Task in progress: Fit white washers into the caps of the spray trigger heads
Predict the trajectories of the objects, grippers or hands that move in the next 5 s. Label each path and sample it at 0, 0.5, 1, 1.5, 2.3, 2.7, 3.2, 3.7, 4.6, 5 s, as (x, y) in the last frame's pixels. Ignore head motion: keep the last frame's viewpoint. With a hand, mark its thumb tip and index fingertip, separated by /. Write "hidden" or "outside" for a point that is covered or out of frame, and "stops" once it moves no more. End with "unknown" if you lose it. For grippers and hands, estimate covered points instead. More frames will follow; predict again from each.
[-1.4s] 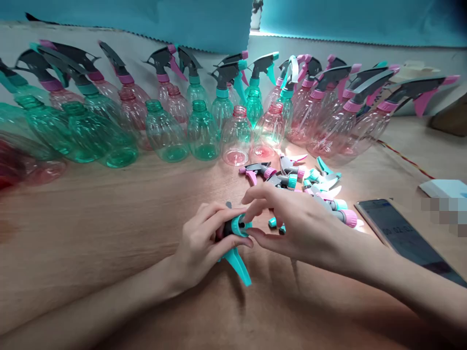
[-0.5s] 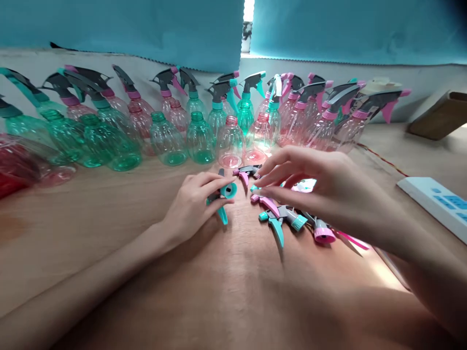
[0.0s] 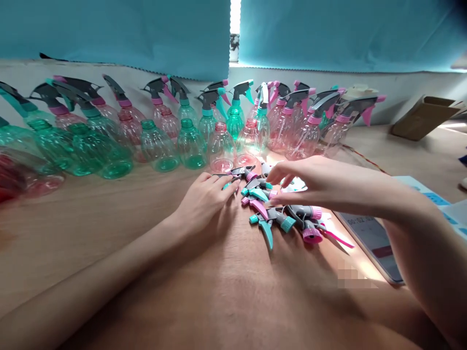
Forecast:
teal and grey spray trigger head: (272, 217) (272, 217) (286, 223) (252, 265) (221, 236) (222, 236) (222, 235) (222, 235) (222, 234) (222, 230)
white washer: hidden hidden hidden hidden (228, 231) (228, 230) (227, 229) (229, 227) (232, 224) (226, 218)
left hand: (226, 197)/(240, 185) (264, 232)/(267, 220) (291, 232)/(291, 222) (254, 263)/(263, 258) (231, 237)/(233, 223) (223, 236)/(234, 220) (219, 236)/(230, 224) (222, 236)/(232, 223) (232, 238)/(232, 223) (232, 236)/(228, 219)
right hand: (271, 202)/(274, 191) (299, 202)/(301, 195) (299, 202)/(292, 198) (260, 199)/(261, 201) (238, 235)/(237, 227) (232, 241)/(239, 227) (239, 241)/(239, 236) (234, 232)/(235, 233) (237, 229)/(244, 228) (237, 217)/(240, 221)

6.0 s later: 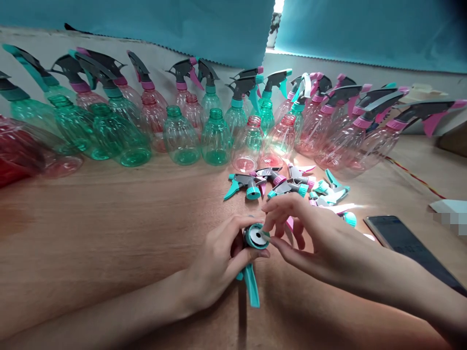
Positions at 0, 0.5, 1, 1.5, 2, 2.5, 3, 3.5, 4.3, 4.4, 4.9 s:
teal and grey spray trigger head: (244, 182) (244, 182) (244, 182) (244, 182) (244, 182) (244, 182) (244, 182) (244, 182) (249, 190) (247, 192) (232, 257)
teal and grey spray trigger head: (249, 240) (251, 243) (250, 245) (251, 248) (250, 249) (248, 249) (237, 257) (156, 224) (150, 217) stops
white washer: (253, 195) (253, 195) (253, 195) (253, 195) (253, 195) (253, 195) (253, 195) (253, 195) (252, 194) (250, 196) (246, 259)
white washer: (258, 235) (261, 239) (261, 241) (263, 244) (260, 244) (258, 244) (249, 251) (170, 220) stops
left hand: (265, 251)/(264, 228) (265, 251)/(267, 234) (266, 251)/(267, 234) (268, 254)/(269, 237) (269, 259)/(264, 237) (268, 257)/(260, 237) (246, 255)/(254, 234) (163, 226)/(179, 203) (255, 195)/(259, 194) (252, 198)/(255, 196) (242, 271)/(245, 266)
right hand: (276, 245)/(267, 228) (273, 248)/(258, 204) (278, 251)/(263, 197) (277, 251)/(259, 202) (276, 240)/(263, 202) (271, 244)/(254, 235) (265, 255)/(251, 241) (287, 232)/(280, 233) (313, 212)/(306, 201) (307, 211)/(300, 203) (261, 260)/(263, 257)

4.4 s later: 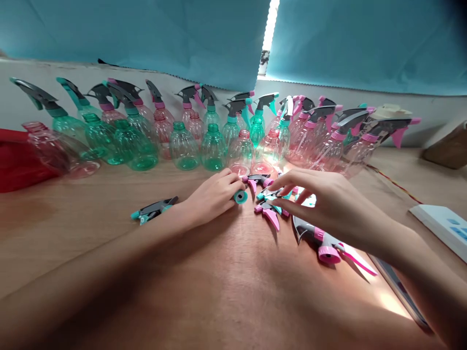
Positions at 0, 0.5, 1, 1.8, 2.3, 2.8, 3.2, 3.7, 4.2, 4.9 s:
teal and grey spray trigger head: (237, 193) (220, 246) (223, 245) (221, 247) (221, 248) (222, 246) (226, 238) stops
white washer: (240, 196) (232, 250) (235, 247) (241, 241) (242, 241) (244, 240) (251, 229) (234, 234) (234, 234) (236, 237)
left hand: (240, 197)/(244, 197) (227, 257)/(229, 253) (231, 243)/(239, 230) (231, 242)/(236, 236) (230, 244)/(236, 237) (230, 243)/(240, 233) (236, 244)/(236, 228) (238, 243)/(238, 225) (239, 245)/(239, 226) (237, 245)/(240, 228)
right hand: (277, 203)/(272, 197) (242, 247)/(244, 244) (242, 240)/(249, 233) (243, 251)/(251, 244) (242, 249)/(247, 246) (246, 248)/(239, 234) (252, 233)/(251, 223) (243, 234)/(239, 220) (249, 233)/(243, 209) (249, 244)/(240, 215)

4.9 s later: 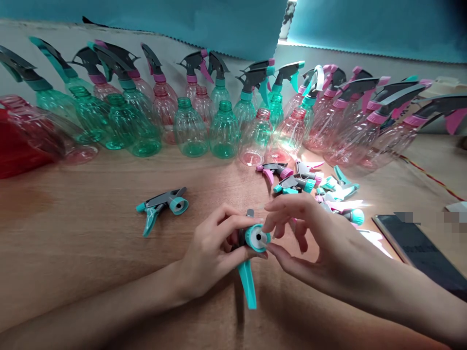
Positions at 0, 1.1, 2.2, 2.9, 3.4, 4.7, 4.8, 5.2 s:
teal and grey spray trigger head: (247, 240) (247, 246) (245, 243) (250, 246) (249, 247) (191, 201) (187, 198) (190, 182)
white washer: (258, 237) (260, 243) (258, 236) (262, 242) (262, 243) (192, 206) (187, 203) hidden
left hand: (259, 246)/(263, 227) (259, 249)/(267, 232) (261, 250)/(263, 231) (266, 255)/(268, 234) (266, 260)/(269, 233) unknown
right hand: (276, 247)/(268, 215) (276, 248)/(271, 217) (275, 243)/(269, 234) (282, 242)/(273, 258) (283, 251)/(270, 254) (276, 246)/(266, 227) (282, 244)/(272, 225) (330, 223)/(319, 195)

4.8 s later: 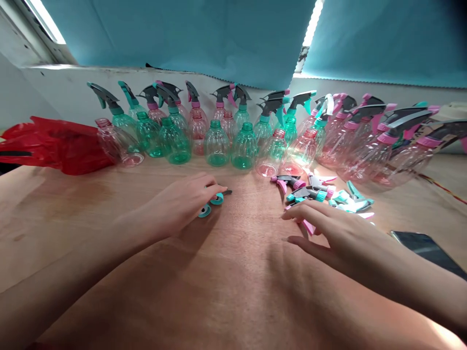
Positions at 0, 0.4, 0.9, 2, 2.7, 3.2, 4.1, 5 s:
teal and grey spray trigger head: (215, 196) (222, 183) stops
pink and grey spray trigger head: (287, 180) (287, 180) (302, 179) (267, 242) (268, 244) (265, 239) (258, 231) (255, 231)
white washer: hidden hidden hidden (279, 237) (279, 238) (278, 233) (270, 224) (267, 222)
left hand: (212, 197)/(228, 193) (274, 191)/(282, 195) (304, 182)/(302, 187) (278, 245)/(289, 230) (279, 247)/(287, 228) (282, 244)/(285, 225) (270, 229)/(275, 214) (266, 230)/(274, 209)
right hand: (293, 238)/(286, 222) (335, 219)/(327, 198) (307, 202)/(307, 189) (290, 239)/(299, 239) (280, 249)/(297, 232) (276, 240)/(286, 231) (275, 237)/(270, 223) (272, 239)/(264, 219)

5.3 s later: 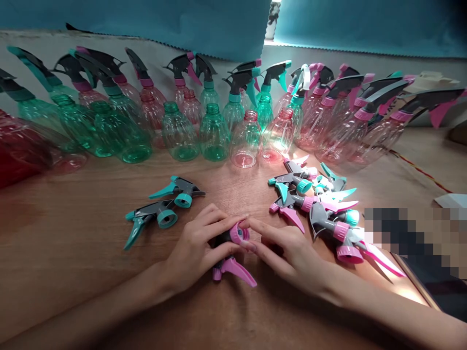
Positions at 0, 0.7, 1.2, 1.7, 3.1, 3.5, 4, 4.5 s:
pink and grey spray trigger head: (227, 241) (229, 245) (229, 243) (233, 253) (235, 252) (234, 250) (235, 253) (237, 257)
white washer: (242, 233) (244, 241) (245, 240) (253, 254) hidden hidden hidden hidden
left hand: (242, 244)/(252, 220) (249, 256)/(252, 250) (247, 262)/(257, 234) (254, 279)/(259, 252) (251, 260)/(252, 241) (255, 259)/(249, 242) (254, 262)/(253, 241) (251, 262)/(255, 243)
right hand: (252, 247)/(236, 224) (250, 255)/(238, 238) (258, 248)/(250, 247) (254, 262)/(272, 248) (253, 253)/(267, 243) (252, 253)/(263, 240) (251, 254)/(260, 242) (257, 256)/(258, 247)

